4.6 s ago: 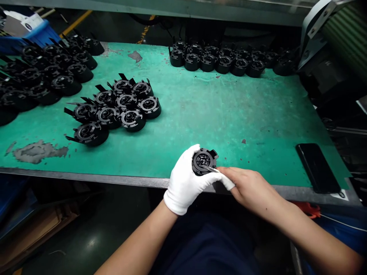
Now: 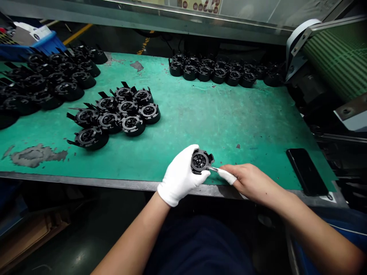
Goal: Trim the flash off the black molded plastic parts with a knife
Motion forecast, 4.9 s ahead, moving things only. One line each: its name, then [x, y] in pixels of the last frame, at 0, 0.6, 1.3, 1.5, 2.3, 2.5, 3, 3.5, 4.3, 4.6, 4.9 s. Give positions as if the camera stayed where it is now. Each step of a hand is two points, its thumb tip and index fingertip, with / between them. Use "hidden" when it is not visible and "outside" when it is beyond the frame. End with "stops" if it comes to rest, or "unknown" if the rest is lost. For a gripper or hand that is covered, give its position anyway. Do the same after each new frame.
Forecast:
trimming knife: [216, 170] [217, 166] [216, 169] [214, 171] [207, 185] [196, 209] [245, 178] [212, 159] [210, 152] [224, 136] [213, 177]
black round molded part: [201, 161] [201, 161] [202, 160] [203, 161] [196, 160] [197, 161] [198, 161] [191, 157] [192, 155] [191, 156] [193, 180]
left hand: [207, 171]/[199, 148] [206, 171]/[202, 146] [207, 171]/[207, 147] [206, 173]/[209, 148] [206, 171]/[193, 151] [209, 170]/[194, 151] [207, 169]/[192, 150] [205, 169]/[181, 136] [204, 161]/[184, 138] [203, 161]/[185, 138] [192, 157]/[194, 145]
right hand: [227, 175]/[218, 176] [231, 173]/[219, 171] [230, 175]/[219, 176] [228, 175]/[218, 177] [212, 196]/[204, 191] [205, 211]/[196, 215] [244, 183]/[227, 197] [222, 165]/[212, 159] [221, 152]/[212, 147] [228, 143]/[222, 138] [204, 193]/[199, 163]

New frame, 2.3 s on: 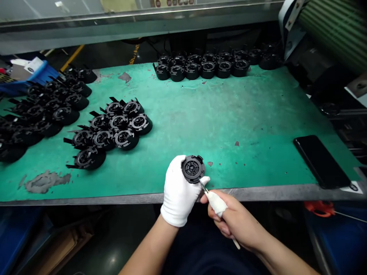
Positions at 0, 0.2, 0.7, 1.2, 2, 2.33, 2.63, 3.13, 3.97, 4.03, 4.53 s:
trimming knife: [207, 193] [192, 225] [241, 188] [210, 163] [207, 157] [221, 136] [210, 186] [210, 193] [209, 201] [214, 205] [208, 193]
black round molded part: [193, 168] [193, 169] [194, 168] [185, 166] [187, 164] [186, 165] [189, 193] [198, 203] [201, 199] [200, 200] [195, 209]
left hand: [205, 177]/[188, 159] [207, 176]/[188, 158] [205, 176]/[187, 158] [202, 177]/[172, 146] [200, 168]/[177, 147] [200, 168]/[178, 147] [184, 168]/[186, 154] [194, 200]/[194, 188] [198, 203]/[195, 190] [198, 203]/[196, 190] [212, 235]/[191, 186]
right hand: [213, 205]/[204, 200] [201, 228]/[194, 232] [239, 197]/[223, 211] [220, 169]/[210, 163] [218, 155]/[208, 150] [226, 144]/[219, 138] [201, 206]/[194, 172] unknown

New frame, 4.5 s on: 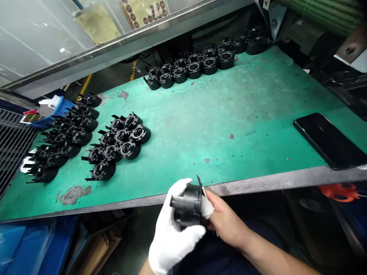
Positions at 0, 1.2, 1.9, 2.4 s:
trimming knife: [202, 189] [205, 199] stops
black round molded part: [189, 205] [185, 210] [184, 212] [183, 212]
left hand: [202, 227]/[183, 185] [199, 202]/[193, 188] [199, 202]/[196, 192] [199, 203]/[197, 195]
right hand: [199, 204]/[190, 195] [209, 205]/[204, 214] [209, 204]/[201, 207] [208, 202]/[201, 208]

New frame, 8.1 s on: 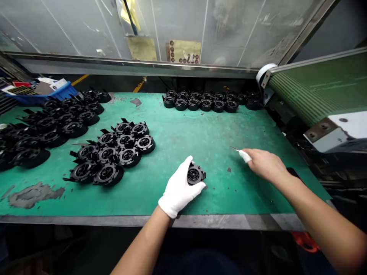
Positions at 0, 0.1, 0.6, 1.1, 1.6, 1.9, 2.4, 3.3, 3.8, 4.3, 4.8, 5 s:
trimming knife: [238, 150] [229, 155] [195, 184] [195, 171] [209, 191] [198, 189] [199, 190] [199, 194] [198, 188] [201, 191] [200, 186] [208, 191]
black round molded part: [196, 175] [196, 175] [176, 175] [177, 175] [183, 193] [186, 190] [186, 189] [187, 192] [190, 190] stops
left hand: [202, 182]/[192, 155] [197, 186]/[196, 158] [188, 186]/[174, 159] [186, 184]/[176, 160] [198, 210]/[180, 172] [199, 197]/[183, 172] [200, 198]/[184, 173] [202, 212]/[186, 167] [205, 204]/[186, 169] stops
right hand: [243, 160]/[236, 155] [241, 164]/[231, 157] [210, 190]/[199, 181] [219, 178]/[209, 171] [220, 200]/[207, 187] [215, 196]/[202, 185] [218, 200]/[205, 186] [214, 200]/[205, 192] [215, 196]/[205, 186] [220, 199]/[206, 188] [218, 192]/[209, 184] [217, 200]/[211, 199]

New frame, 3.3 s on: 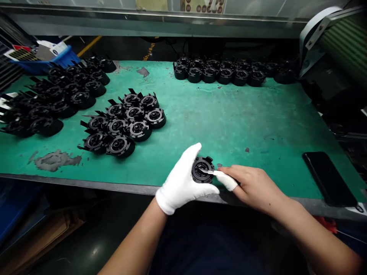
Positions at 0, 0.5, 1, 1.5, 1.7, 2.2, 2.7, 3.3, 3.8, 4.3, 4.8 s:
trimming knife: [212, 173] [211, 168] [214, 170] [213, 165] [222, 171] [216, 176] [216, 176] [218, 175] [221, 174] [220, 165] [223, 175]
left hand: [217, 190]/[200, 145] [219, 183]/[200, 147] [221, 184]/[201, 148] [222, 183]/[200, 148] [222, 183]/[200, 148] [224, 183]/[201, 148] [224, 183]/[202, 148] [223, 184]/[203, 148] [222, 185]/[203, 149] stops
right hand: [229, 180]/[218, 172] [229, 175]/[218, 166] [236, 179]/[220, 167] [233, 172]/[223, 164] [232, 180]/[225, 179] [229, 189]/[221, 189] [229, 190]/[222, 191] [234, 189]/[223, 184] [245, 185]/[231, 182] [238, 171]/[228, 167] [240, 188]/[227, 182]

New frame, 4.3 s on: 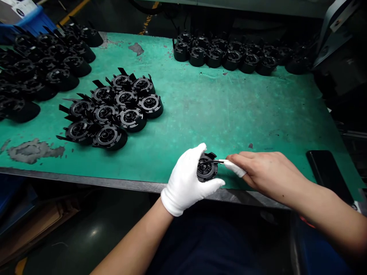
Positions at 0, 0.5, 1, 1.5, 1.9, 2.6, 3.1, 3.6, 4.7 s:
trimming knife: [221, 161] [223, 172] [218, 176] [226, 172] [222, 182] [220, 164] [226, 173] [227, 181] [220, 163]
black round molded part: [207, 167] [207, 167] [207, 167] [207, 173] [206, 173] [206, 176] [207, 171] stops
left hand: [223, 185]/[205, 146] [224, 184]/[206, 147] [223, 181]/[202, 147] [218, 196]/[189, 158] [222, 191]/[202, 156] [217, 195]/[199, 169] [219, 188]/[201, 150] [224, 187]/[204, 157] [223, 183]/[206, 161]
right hand: [241, 169]/[229, 164] [242, 187]/[228, 180] [237, 188]/[228, 191] [242, 184]/[226, 172] [240, 195]/[224, 184] [227, 179]/[218, 169] [242, 188]/[229, 177] [243, 197]/[228, 184] [237, 175]/[226, 163]

